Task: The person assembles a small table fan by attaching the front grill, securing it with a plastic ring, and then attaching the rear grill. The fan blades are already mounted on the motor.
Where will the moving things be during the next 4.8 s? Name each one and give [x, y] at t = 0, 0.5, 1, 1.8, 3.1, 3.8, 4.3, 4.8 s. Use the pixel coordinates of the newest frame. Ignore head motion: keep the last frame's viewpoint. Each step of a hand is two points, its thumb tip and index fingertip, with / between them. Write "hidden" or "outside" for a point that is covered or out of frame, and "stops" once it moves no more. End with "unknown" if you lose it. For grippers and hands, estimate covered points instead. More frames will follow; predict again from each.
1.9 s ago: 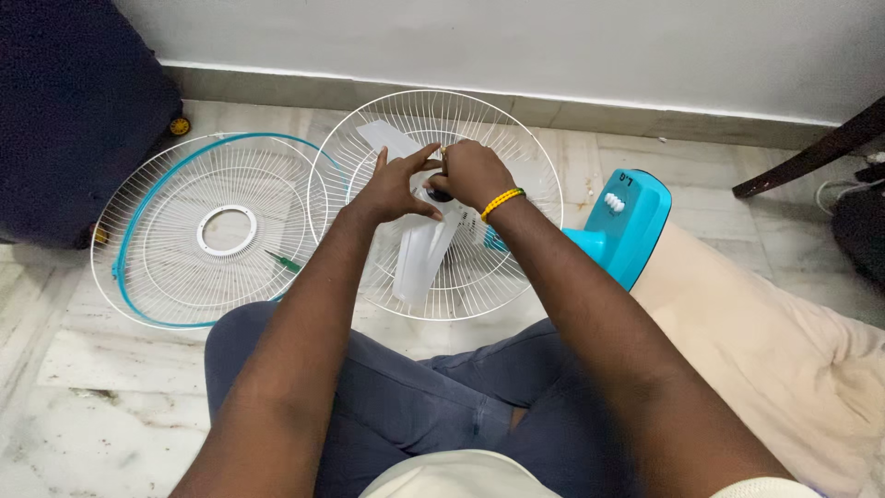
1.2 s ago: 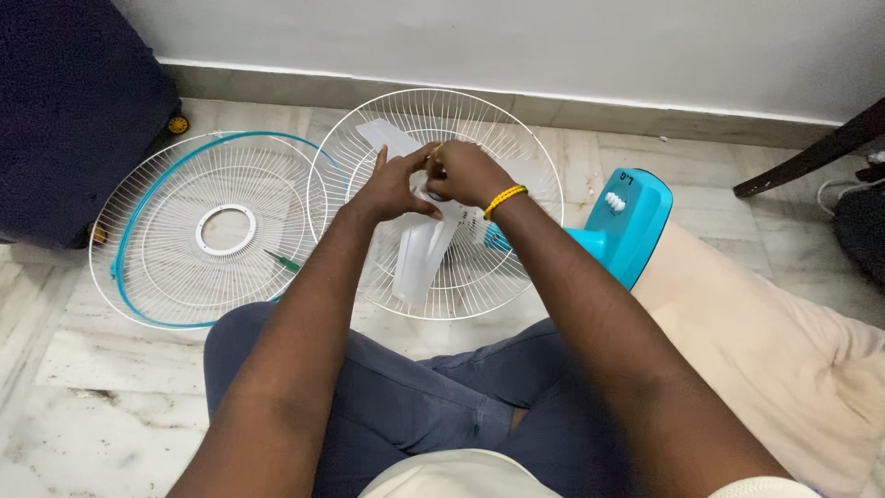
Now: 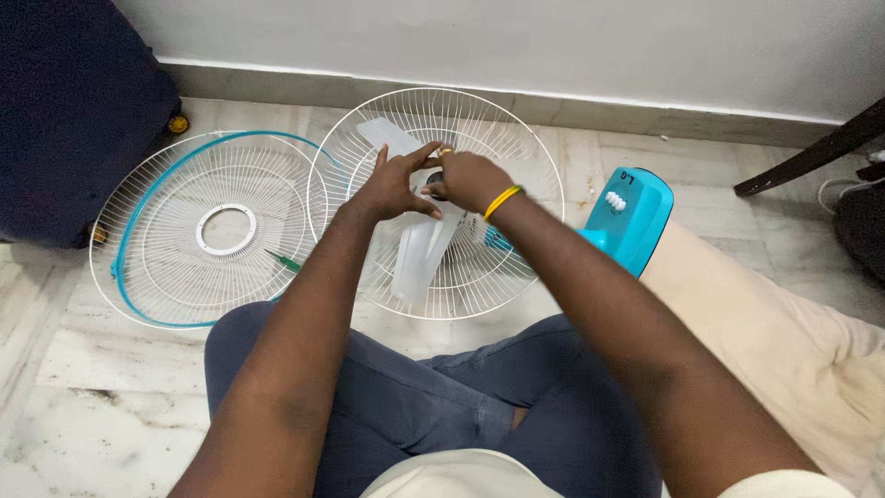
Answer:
teal table fan with white blades and rear grill: [481, 224] [484, 224] [490, 218] [482, 218] [472, 179] [461, 169] [470, 177] [482, 181]
black blade cap: [438, 187] [444, 187] [441, 181] [445, 179] [428, 141] [407, 142] [425, 146] [451, 144]
left hand: [441, 222]/[442, 140] [442, 225]/[445, 141] [443, 216]/[443, 137] [440, 216]/[448, 158] [429, 150]/[427, 130] [410, 142]/[405, 130] [428, 147]/[427, 134] [452, 149]/[452, 130]
right hand: [427, 192]/[434, 170] [443, 191]/[440, 176] [430, 183]/[440, 162] [455, 169]/[456, 162] [572, 201]/[557, 168] [566, 174]/[543, 147] [562, 195]/[551, 166] [550, 210]/[557, 179]

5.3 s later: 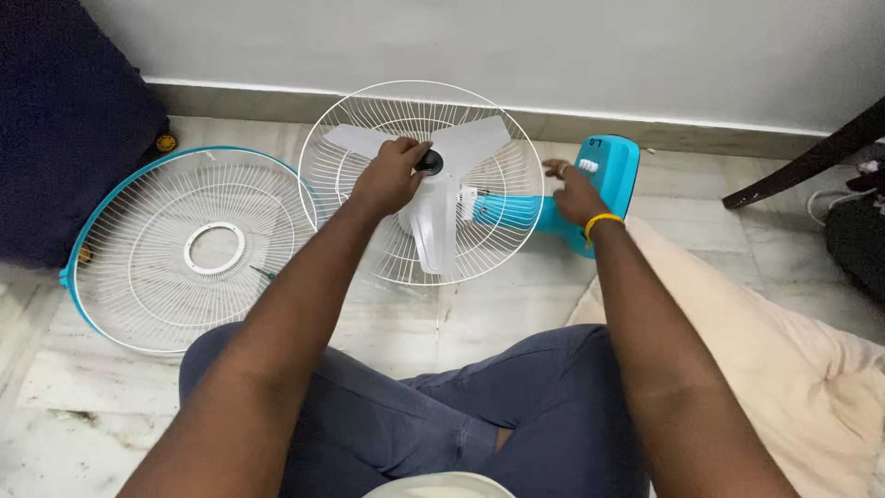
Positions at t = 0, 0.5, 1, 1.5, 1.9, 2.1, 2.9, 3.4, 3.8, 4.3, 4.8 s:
white wire front grill: [213, 249] [191, 246] [211, 238] [211, 238] [217, 239] [222, 243] [204, 237] [201, 228] [198, 223] [202, 202] [201, 211]
teal plastic ring: [196, 248] [196, 248] [196, 248] [196, 248] [196, 248] [196, 248] [217, 248] [184, 240] [183, 221] [161, 178] [149, 170]
green screwdriver: [263, 274] [263, 274] [263, 274] [270, 262] [272, 262] [278, 260] [265, 274] [264, 253] [263, 249] [266, 276] [261, 271]
left hand: [424, 175]/[429, 142] [291, 156]/[292, 132] [242, 264]/[253, 244] [261, 292]/[267, 259] [262, 276]/[260, 263] [265, 273]/[257, 273] [157, 333]/[149, 348] [67, 299]/[72, 294] [91, 248]/[67, 242] [20, 164]/[3, 156] outside
right hand: [554, 196]/[543, 164] [400, 165]/[393, 155] [277, 262]/[258, 259] [285, 279]/[285, 276] [291, 275]/[289, 271] [283, 275]/[289, 272] [287, 282]/[284, 283] [289, 261]/[280, 265] [285, 261]/[275, 269] [279, 283]/[272, 282] [276, 277]/[266, 276]

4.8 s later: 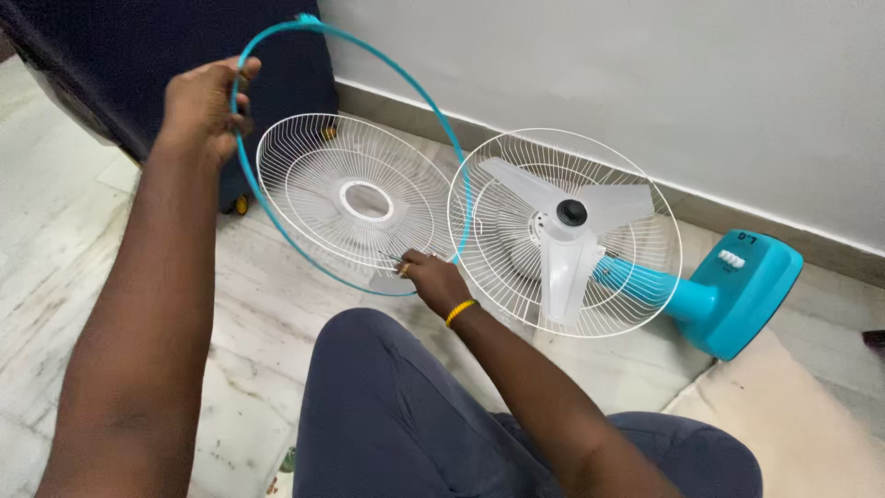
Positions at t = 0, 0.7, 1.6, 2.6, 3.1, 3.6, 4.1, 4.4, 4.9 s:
white wire front grill: [364, 198] [377, 229] stops
teal plastic ring: [351, 156] [376, 209] [295, 174] [539, 240] [586, 295] [647, 258] [663, 301] [676, 311] [675, 326]
green screwdriver: [400, 266] [395, 288] [453, 205] [721, 198] [724, 224] [845, 194] [767, 209] [694, 261] [671, 272]
left hand: [236, 65]/[245, 58] [271, 135]/[277, 129] [136, 98]/[145, 94] [390, 124]/[399, 111] [535, 171]/[527, 172] [536, 175]/[552, 152] [577, 234]/[579, 212] [564, 243]/[579, 219] [563, 247]/[564, 229]
right hand: [407, 275]/[399, 271] [406, 297]/[403, 295] [439, 219]/[451, 186] [715, 195]/[693, 197] [702, 233]/[688, 225] [851, 193]/[833, 181] [747, 216]/[752, 185] [684, 276]/[675, 250] [661, 293]/[649, 262]

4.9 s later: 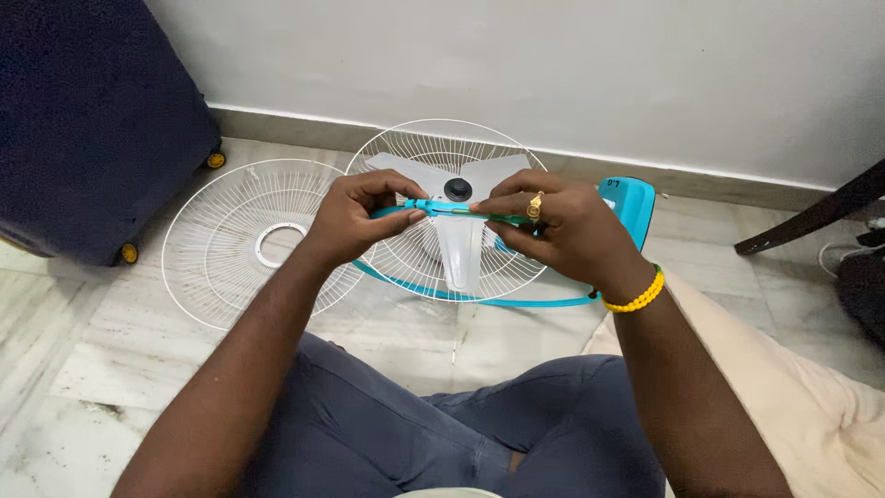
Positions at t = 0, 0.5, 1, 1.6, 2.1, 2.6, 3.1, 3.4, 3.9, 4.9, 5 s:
teal plastic ring: [481, 253] [483, 256] [481, 257] [480, 260] [481, 266] [473, 251] [465, 250] [460, 251] [460, 257] [475, 262] [477, 261]
green screwdriver: [495, 216] [487, 220] [487, 220] [485, 221] [490, 230] [491, 230] [503, 240] [508, 250] [515, 260] [509, 277] [513, 267]
left hand: [420, 218]/[420, 202] [422, 222]/[421, 206] [421, 223]/[422, 206] [422, 225]/[424, 208] [427, 236]/[431, 212] [429, 241]/[431, 218] [443, 253]/[444, 228] [455, 265]/[455, 240] [463, 276]/[464, 247] [459, 280]/[459, 248] [456, 280]/[458, 247]
right hand: [495, 236]/[476, 212] [485, 240]/[467, 213] [490, 239]/[470, 212] [489, 241]/[469, 213] [490, 248]/[474, 224] [493, 251]/[470, 225] [500, 258]/[490, 236] [500, 264]/[499, 248] [516, 273]/[510, 258] [526, 292]/[520, 268] [536, 283]/[527, 259]

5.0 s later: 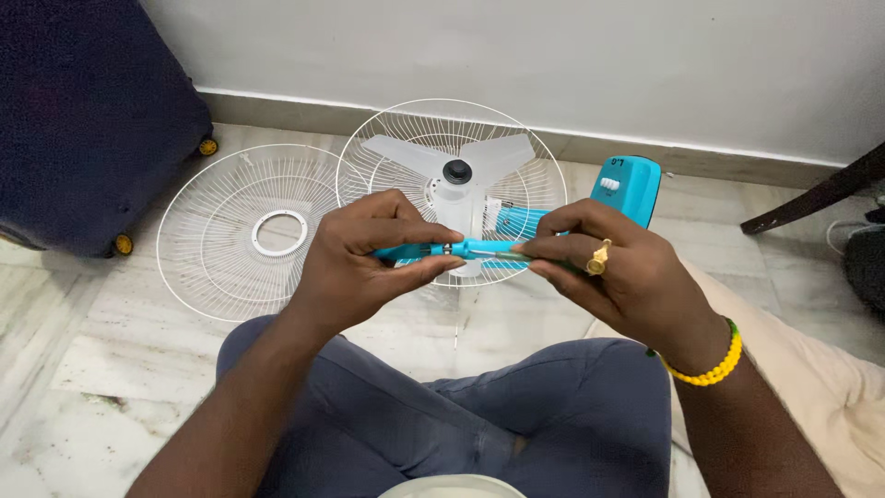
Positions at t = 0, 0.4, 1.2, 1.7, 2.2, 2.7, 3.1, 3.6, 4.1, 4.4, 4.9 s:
teal plastic ring: [473, 250] [474, 250] [511, 297] [525, 294] [520, 287] [522, 288] [523, 294] [520, 292] [541, 289] [539, 278] [479, 265]
green screwdriver: [512, 256] [505, 256] [465, 255] hidden hidden hidden hidden hidden hidden [444, 252] [535, 142]
left hand: [452, 271]/[453, 236] [449, 270]/[451, 234] [419, 258]/[423, 241] [405, 256]/[411, 241] [403, 259]/[409, 246] [404, 259]/[408, 244] [402, 258]/[407, 243] [409, 260]/[414, 245] [418, 266]/[420, 250] [418, 259]/[420, 242] [409, 134]/[415, 139]
right hand: [536, 272]/[526, 248] [522, 273]/[509, 248] [475, 276]/[467, 255] [438, 246]/[447, 243] [427, 252]/[424, 244] [433, 254]/[437, 244] [430, 252]/[431, 241] [449, 258]/[458, 249] [451, 269]/[447, 256] [460, 251]/[446, 241] [516, 165]/[527, 161]

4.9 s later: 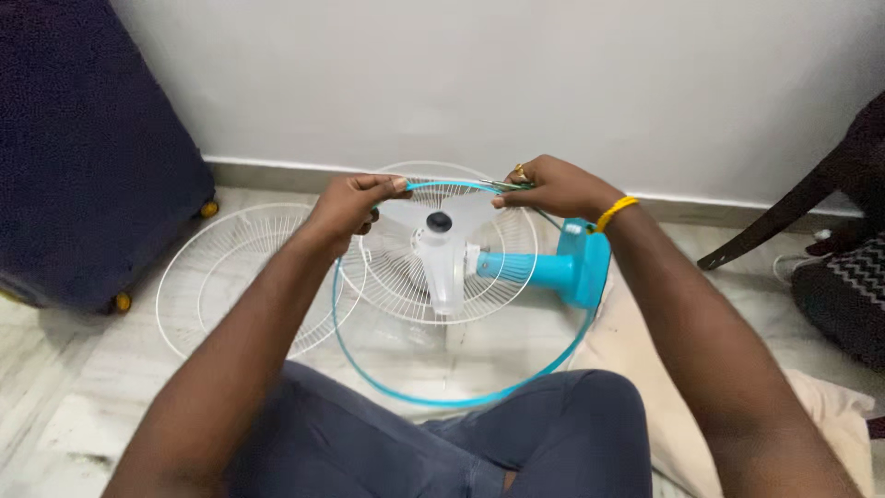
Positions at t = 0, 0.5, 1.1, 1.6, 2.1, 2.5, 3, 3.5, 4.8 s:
teal plastic ring: [467, 293] [458, 197] outside [430, 142] [443, 215] [439, 229] [437, 233] [436, 224] [438, 232]
green screwdriver: [509, 185] [526, 16] outside [561, 166] [546, 245] [547, 258] [543, 264] stops
left hand: [401, 182]/[407, 186] [377, 4]/[381, 23] outside [447, 239]/[437, 234] [444, 292]/[438, 290] [446, 312]/[442, 306] [435, 316]/[432, 311] stops
right hand: [493, 204]/[503, 202] [502, 38]/[528, 52] outside [551, 170]/[554, 152] [535, 255]/[542, 235] [538, 263]/[553, 244] [534, 269]/[544, 250] stops

